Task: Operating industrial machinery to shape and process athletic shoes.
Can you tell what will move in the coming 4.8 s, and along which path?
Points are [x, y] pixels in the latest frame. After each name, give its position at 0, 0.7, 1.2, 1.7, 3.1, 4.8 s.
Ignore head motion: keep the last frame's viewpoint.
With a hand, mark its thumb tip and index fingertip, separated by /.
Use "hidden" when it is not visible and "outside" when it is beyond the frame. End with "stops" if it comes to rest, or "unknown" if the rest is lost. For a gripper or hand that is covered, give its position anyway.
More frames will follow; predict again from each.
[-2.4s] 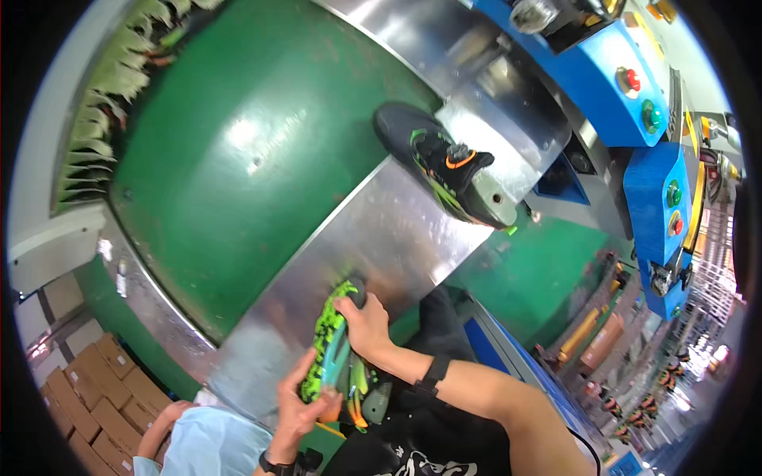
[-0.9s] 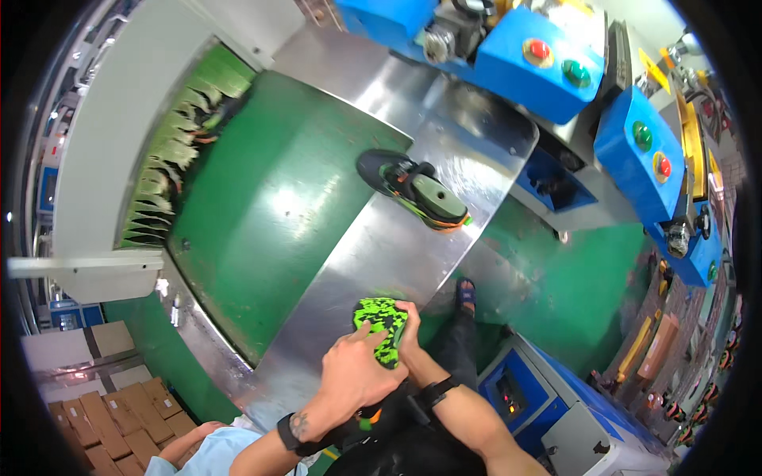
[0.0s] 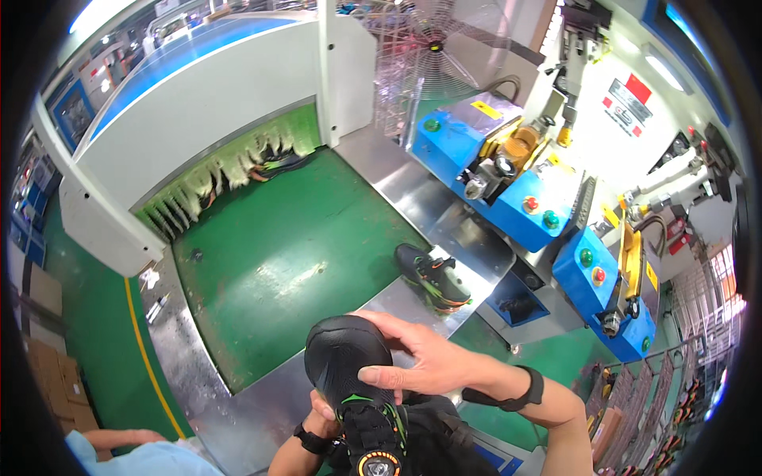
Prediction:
black and green athletic shoe: [360, 399] [443, 390] [462, 387] [472, 388] [398, 442] [447, 446]
left hand: [331, 413]/[382, 353] [448, 396]/[470, 389] [457, 401]/[479, 396] [456, 394]/[481, 391] [380, 439]/[389, 358] unknown
right hand: [369, 384]/[350, 322] [502, 351]/[445, 312] [520, 346]/[456, 323] [524, 362]/[466, 322] [463, 470]/[432, 417] outside/[483, 410]

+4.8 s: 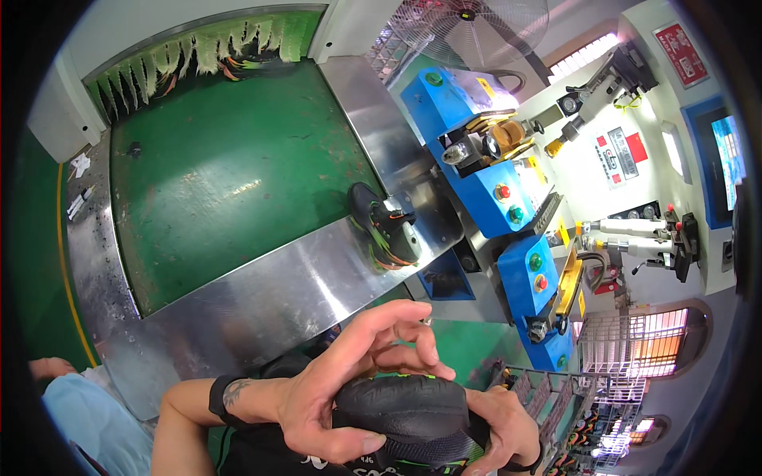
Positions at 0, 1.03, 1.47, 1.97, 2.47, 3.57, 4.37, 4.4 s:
black and green athletic shoe: [407, 428] [378, 424] [362, 346] [259, 316] [259, 318] [220, 329] hidden hidden
right hand: outside/[444, 391] outside/[427, 393] [387, 439]/[355, 362] [278, 352]/[260, 370] [262, 349]/[242, 365] [211, 374]/[198, 385] [226, 364]/[221, 355] [238, 351]/[234, 343]

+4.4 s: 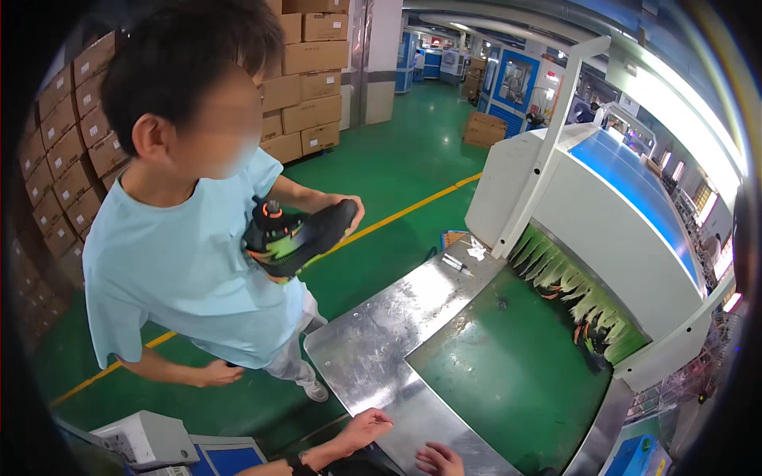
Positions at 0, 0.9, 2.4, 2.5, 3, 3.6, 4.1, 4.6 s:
black and green athletic shoe: [591, 349] [591, 349] [591, 349] [591, 349] [592, 344] [541, 454] outside hidden
left hand: [390, 427]/[390, 422] outside [471, 412]/[479, 386] [491, 394]/[499, 373] [494, 385]/[501, 372] [538, 434]/[520, 452] outside outside
right hand: [430, 451]/[425, 444] outside [605, 411]/[607, 393] [585, 398]/[581, 396] [589, 360]/[597, 356] [547, 470]/[558, 444] outside unknown

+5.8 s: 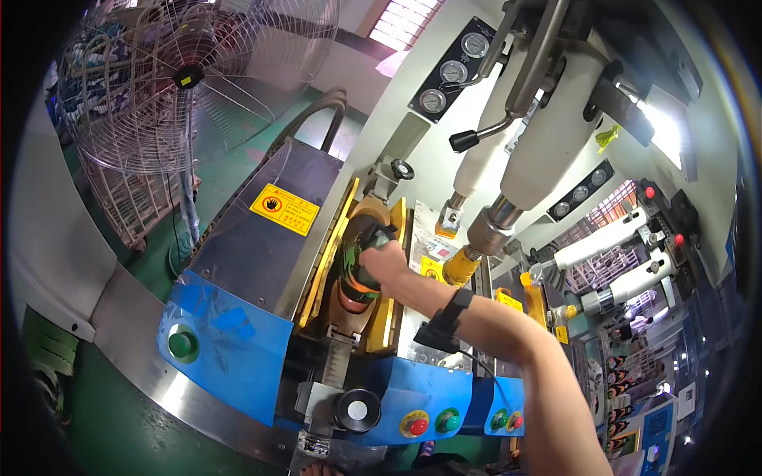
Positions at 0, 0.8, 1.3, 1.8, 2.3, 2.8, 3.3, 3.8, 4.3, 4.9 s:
black and green athletic shoe: [363, 262] [382, 262] stops
left hand: [336, 471]/[323, 465] [284, 455]/[270, 452] [268, 433]/[253, 420] [273, 429]/[255, 417] outside outside outside unknown
right hand: [362, 254]/[375, 250] [404, 384]/[401, 359] [303, 400]/[303, 351] [280, 404]/[275, 364] [432, 443]/[434, 413] outside outside unknown

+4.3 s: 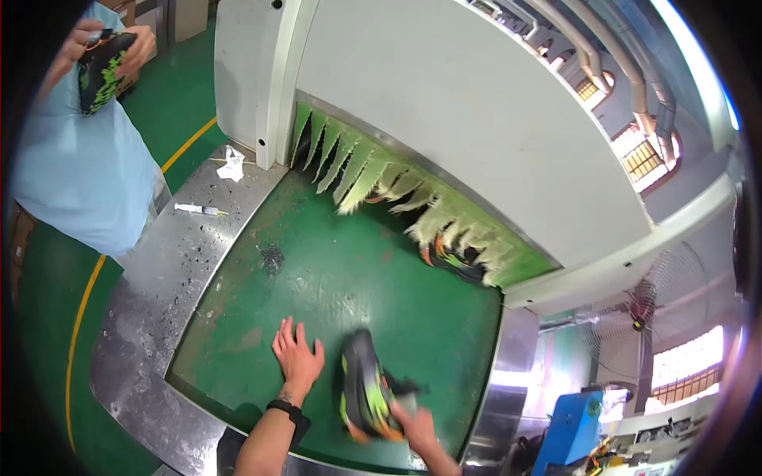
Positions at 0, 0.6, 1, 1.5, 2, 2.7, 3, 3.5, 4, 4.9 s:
black and green athletic shoe: [371, 390] outside hidden outside hidden hidden hidden hidden hidden hidden
black and green athletic shoe: [455, 259] [455, 259] [455, 259] [455, 259] [455, 259] [455, 259] [455, 259] [455, 259] [455, 259] outside
left hand: [317, 338]/[300, 319] outside outside outside outside outside outside outside [348, 387]/[340, 367] [383, 384]/[359, 373]
right hand: [389, 409]/[395, 412] outside unknown

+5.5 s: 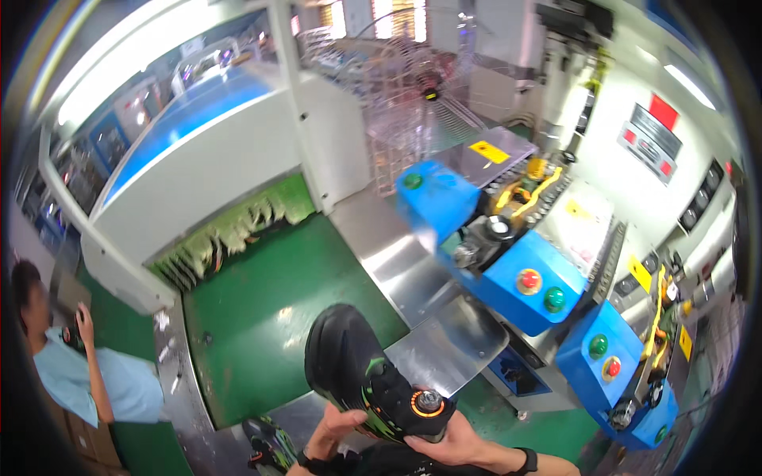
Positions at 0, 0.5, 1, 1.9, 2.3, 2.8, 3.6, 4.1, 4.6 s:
black and green athletic shoe: [520, 196] [520, 196] [520, 196] [520, 196] [520, 196] [523, 193] [395, 317] [433, 310] [441, 313]
black and green athletic shoe: [375, 383] [465, 385] [487, 357] [512, 375] [547, 344] [550, 278] [527, 207] stops
left hand: [364, 415]/[370, 378] [404, 334]/[452, 314] [453, 296]/[489, 299] [494, 336]/[507, 314] [506, 265]/[483, 235] [525, 195]/[528, 190] [361, 341]/[355, 341] [440, 324]/[422, 297] [459, 289]/[453, 278]
right hand: [405, 448]/[416, 389] [494, 442]/[514, 390] [496, 437]/[526, 380] [524, 449]/[542, 389] [572, 385]/[570, 361] [562, 310]/[564, 301] [535, 198]/[542, 199] [499, 195]/[509, 178] [441, 241]/[449, 220]

